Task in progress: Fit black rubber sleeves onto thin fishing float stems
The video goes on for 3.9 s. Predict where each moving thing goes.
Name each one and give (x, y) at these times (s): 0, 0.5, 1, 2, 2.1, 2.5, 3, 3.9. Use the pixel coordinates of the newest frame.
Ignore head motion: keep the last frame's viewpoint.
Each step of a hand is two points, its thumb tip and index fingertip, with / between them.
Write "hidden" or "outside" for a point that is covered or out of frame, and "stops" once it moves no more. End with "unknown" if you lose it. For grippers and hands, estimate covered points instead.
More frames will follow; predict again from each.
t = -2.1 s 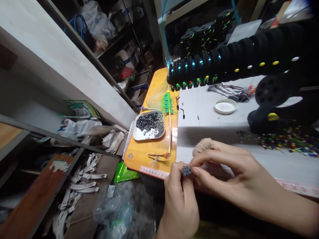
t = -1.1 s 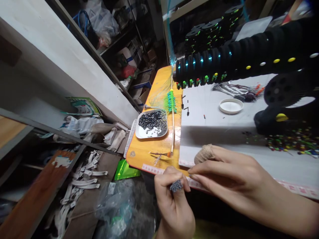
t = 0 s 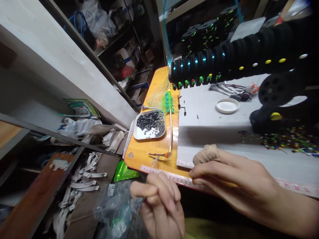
bundle of thin stems with grey tips: hidden hidden hidden (185, 168) (172, 169) (171, 187) (185, 205) (188, 211)
right hand: (199, 177)/(192, 183) (214, 203)/(185, 198) (210, 171)/(193, 179) (198, 164)/(194, 173) (198, 166)/(194, 175) (196, 172)/(191, 178) (198, 174)/(195, 185) (199, 174)/(194, 186)

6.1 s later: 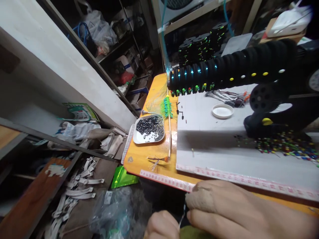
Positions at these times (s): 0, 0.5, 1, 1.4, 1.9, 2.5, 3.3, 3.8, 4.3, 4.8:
bundle of thin stems with grey tips: hidden hidden (92, 190) hidden hidden hidden (162, 152) (167, 160) (171, 162) (170, 160)
right hand: (217, 235)/(189, 230) (205, 215)/(186, 211) (202, 184)/(185, 176) (200, 167)/(197, 175) (196, 169)/(194, 178) (196, 170)/(193, 179) (197, 175)/(204, 189) (199, 176)/(209, 191) (201, 177)/(212, 193) (193, 182)/(209, 189)

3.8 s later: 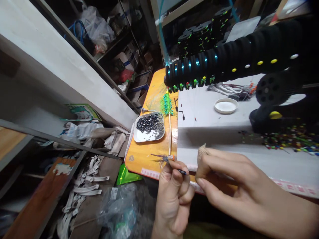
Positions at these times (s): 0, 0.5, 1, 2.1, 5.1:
bundle of thin stems with grey tips: (166, 159) (170, 162) (168, 160) (165, 201) (156, 210)
small black rubber sleeve: (183, 173) (188, 174) (187, 174) (194, 188) hidden
left hand: (177, 168)/(179, 168) (184, 169)/(189, 169) (188, 172)/(185, 166) (200, 197)/(192, 197) (167, 196)/(166, 192)
right hand: (199, 175)/(209, 192) (201, 177)/(213, 194) (193, 182)/(209, 189) (189, 184)/(192, 194) (196, 195)/(179, 206)

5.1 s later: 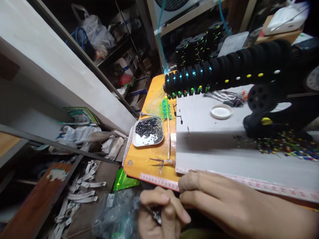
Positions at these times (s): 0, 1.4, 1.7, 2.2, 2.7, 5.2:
bundle of thin stems with grey tips: (157, 215) (159, 181) (158, 181) (163, 180) (155, 182) (159, 167)
left hand: (167, 201)/(166, 196) (167, 180)/(173, 186) (166, 180)/(171, 186) (171, 180)/(175, 184) (171, 178)/(178, 184) (170, 168)/(171, 166)
right hand: (195, 200)/(179, 211) (191, 166)/(192, 179) (189, 169)/(189, 182) (187, 178)/(184, 185) (196, 176)/(190, 184) (213, 203)/(206, 200)

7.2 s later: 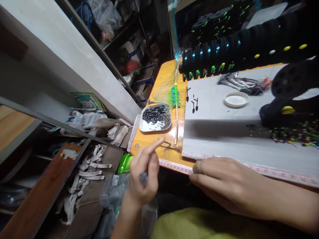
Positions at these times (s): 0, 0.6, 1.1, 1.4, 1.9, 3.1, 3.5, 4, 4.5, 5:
bundle of thin stems with grey tips: (144, 178) (161, 157) (187, 173) (173, 166) (166, 169) (163, 178) (157, 151) (186, 162) (178, 160) (170, 168)
bundle of thin stems with orange tips: (171, 145) (171, 149) (196, 163) (186, 161) (179, 165) (148, 160) (164, 144) (167, 144) stops
left hand: (156, 153)/(166, 136) (168, 152)/(171, 155) (196, 165)/(199, 169) (189, 162)/(191, 167) (182, 164)/(184, 171) (154, 159)/(158, 167) (161, 149)/(161, 143) (192, 161)/(204, 180) (190, 161)/(194, 167) (177, 166)/(183, 171)
right hand: (199, 180)/(192, 185) (200, 160)/(198, 168) (201, 158)/(199, 165) (204, 160)/(202, 168) (204, 158)/(200, 166) (210, 158)/(204, 163) (203, 157)/(210, 167) (204, 159)/(202, 169) (207, 158)/(203, 165) (203, 162)/(199, 170)

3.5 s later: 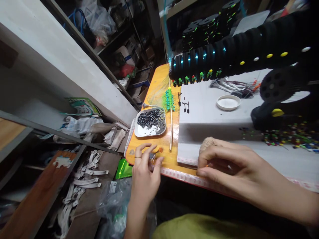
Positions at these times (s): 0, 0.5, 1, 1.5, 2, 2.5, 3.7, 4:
bundle of thin stems with grey tips: (152, 158) (180, 170) (173, 168) (163, 177) (174, 179) (136, 169) hidden hidden
left hand: (155, 156)/(156, 149) (186, 168)/(199, 188) (184, 169)/(188, 174) (171, 175)/(177, 180) (179, 174)/(185, 185) (142, 160)/(153, 175) (149, 129)/(153, 127) (152, 124)/(154, 125)
right hand: (197, 165)/(204, 175) (197, 167)/(195, 179) (200, 166)/(197, 174) (196, 170)/(193, 178) (195, 171)/(193, 177) (197, 185)/(196, 174) (201, 161)/(209, 174) (198, 163)/(195, 173)

